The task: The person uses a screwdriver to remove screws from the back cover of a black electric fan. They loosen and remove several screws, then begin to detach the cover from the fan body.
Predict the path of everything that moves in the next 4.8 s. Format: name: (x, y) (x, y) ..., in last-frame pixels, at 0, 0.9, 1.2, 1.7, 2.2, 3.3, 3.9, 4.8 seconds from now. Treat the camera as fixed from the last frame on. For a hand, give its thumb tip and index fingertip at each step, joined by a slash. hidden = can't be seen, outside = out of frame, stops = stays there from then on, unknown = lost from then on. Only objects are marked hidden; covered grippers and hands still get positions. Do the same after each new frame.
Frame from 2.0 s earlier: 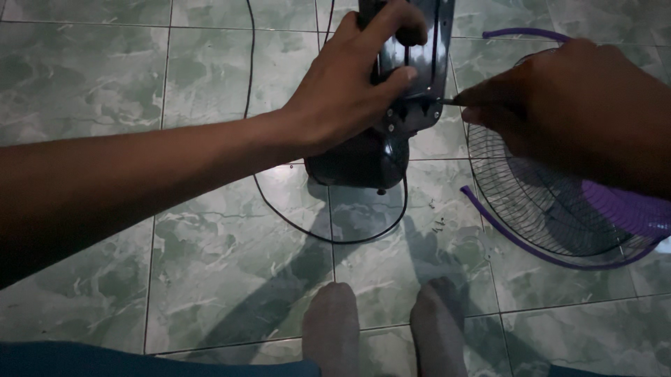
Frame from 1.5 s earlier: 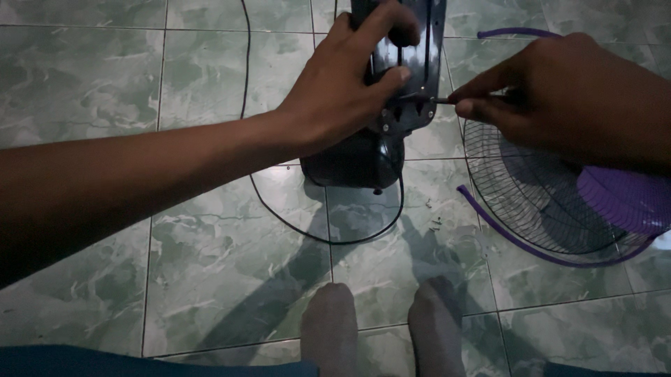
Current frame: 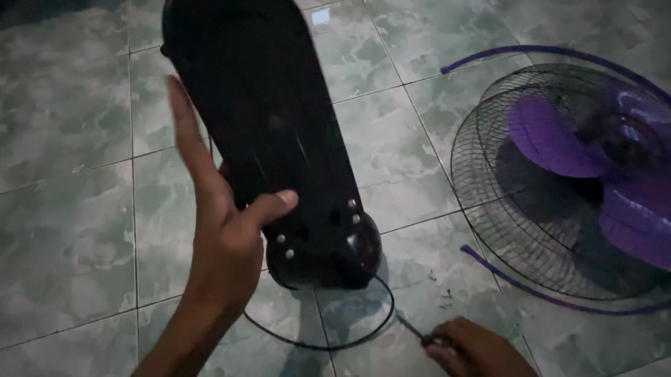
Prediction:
black fan body: (278, 141) (264, 147) (256, 149) (274, 152) (279, 144) (276, 151) (270, 149) (267, 148)
black-handled screwdriver: (430, 341) (402, 329) stops
left hand: (294, 200)/(167, 57) (222, 126)/(151, 65) (226, 131)/(143, 49) (231, 144)/(141, 60) (276, 185)/(176, 105) (272, 186)/(193, 126) (263, 183)/(188, 124) (253, 181)/(185, 124)
right hand: (432, 345)/(435, 334) (475, 309)/(476, 295) (486, 298)/(489, 293) (493, 319)/(501, 303) (448, 314)/(441, 296) (444, 142)/(435, 127) (366, 154)/(366, 144) (350, 151)/(349, 143)

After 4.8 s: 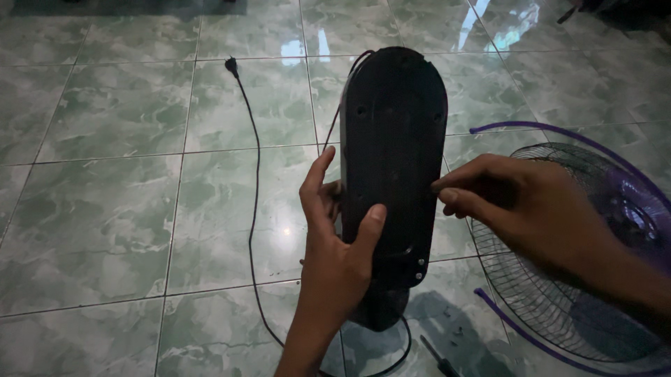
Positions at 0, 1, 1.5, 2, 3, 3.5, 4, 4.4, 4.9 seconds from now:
left hand: (379, 207)/(325, 151) (379, 206)/(326, 151) (376, 204)/(322, 154) (369, 199)/(322, 154) (372, 202)/(325, 156) (372, 201)/(324, 156) (371, 203)/(321, 158) (366, 203)/(315, 158) (365, 204)/(319, 161)
right hand: (449, 198)/(442, 190) (447, 202)/(444, 191) (454, 203)/(448, 194) (456, 207)/(448, 190) (449, 212)/(441, 195) (443, 226)/(444, 195) (445, 221)/(436, 195) (440, 226)/(438, 200) (437, 226)/(425, 196)

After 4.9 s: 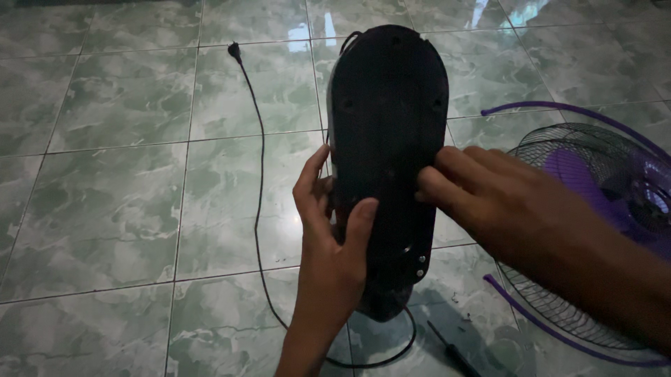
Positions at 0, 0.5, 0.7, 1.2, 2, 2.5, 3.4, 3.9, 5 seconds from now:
right hand: (445, 217)/(433, 185) (462, 219)/(428, 184) (461, 227)/(431, 191) (445, 222)/(429, 187) (457, 228)/(441, 194) (446, 232)/(438, 193) (441, 234)/(444, 201) (433, 235)/(439, 199) (450, 221)/(422, 178)

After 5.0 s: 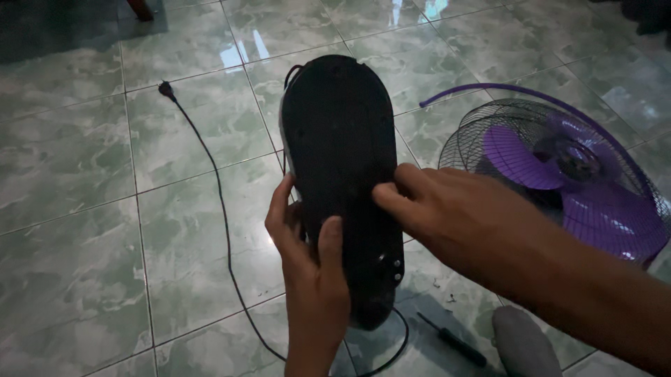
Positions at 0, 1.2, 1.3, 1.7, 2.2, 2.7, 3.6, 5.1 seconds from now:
black fan body: (344, 188) (346, 189) (344, 188) (349, 187) (347, 190) (351, 191) (352, 192) (376, 197)
small silver screw: hidden hidden hidden hidden hidden hidden (395, 188) (421, 191)
left hand: (329, 217)/(285, 180) (328, 212)/(279, 178) (329, 214)/(279, 179) (332, 215)/(279, 178) (331, 219)/(276, 180) (331, 215)/(276, 179) (334, 213)/(278, 177) (394, 238)/(305, 185)
right hand: (415, 224)/(381, 190) (417, 214)/(388, 180) (419, 216)/(384, 185) (387, 212)/(392, 183) (398, 208)/(409, 187) (392, 198)/(410, 189) (395, 201)/(417, 205) (437, 225)/(434, 207)

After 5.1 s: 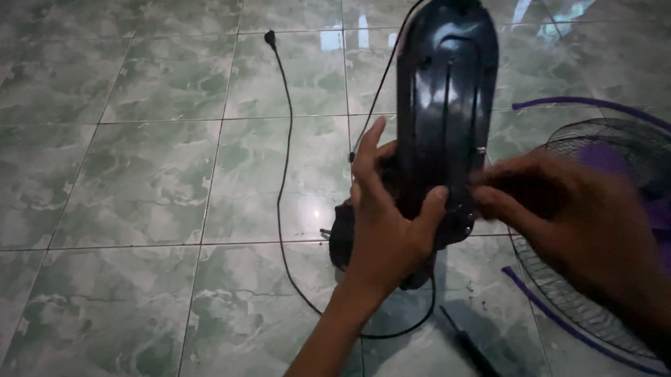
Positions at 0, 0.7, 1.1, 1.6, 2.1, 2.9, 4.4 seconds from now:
black fan body: (435, 147) (419, 156) (421, 152) (422, 152) (421, 153) (405, 153) (410, 152)
black-handled screwdriver: (468, 343) (468, 343) (468, 343) (468, 343) (468, 343) (468, 343) (523, 234)
small silver screw: (481, 151) hidden hidden hidden hidden (446, 140) (453, 140)
small silver screw: hidden (424, 158) hidden hidden hidden (382, 157) (392, 169)
left hand: (441, 193)/(374, 119) (440, 198)/(378, 135) (443, 196)/(373, 134) (440, 200)/(377, 139) (439, 187)/(382, 136) (418, 185)/(358, 123) (421, 192)/(379, 160)
right hand: (489, 204)/(492, 189) (444, 170)/(443, 150) (430, 172)/(442, 154) (425, 174)/(450, 172) (433, 195)/(447, 186) (513, 236)/(535, 255) (528, 238)/(513, 225)

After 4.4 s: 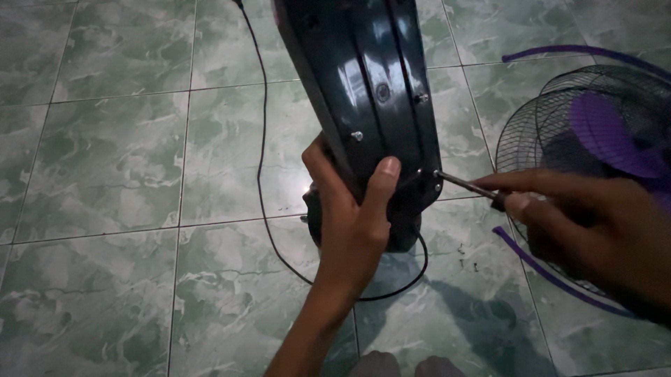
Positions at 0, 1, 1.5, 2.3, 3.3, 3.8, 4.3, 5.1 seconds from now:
black-handled screwdriver: (501, 200) (507, 200) (511, 185) (509, 174) (506, 175) (504, 168) (485, 172) (465, 161)
small silver screw: (356, 136) (357, 148) (372, 139) (374, 137) (359, 127) (351, 119) stops
left hand: (388, 161)/(343, 127) (388, 167)/(349, 138) (400, 162)/(346, 127) (402, 163)/(342, 129) (389, 156)/(335, 125) (381, 157)/(332, 124) (386, 153)/(340, 122) (383, 149)/(335, 115)
right hand: (508, 202)/(493, 189) (499, 205)/(516, 212) (494, 183)/(520, 212) (513, 175)/(528, 183) (513, 182)/(530, 190) (495, 184)/(490, 161) (492, 175)/(432, 135) (445, 183)/(445, 148)

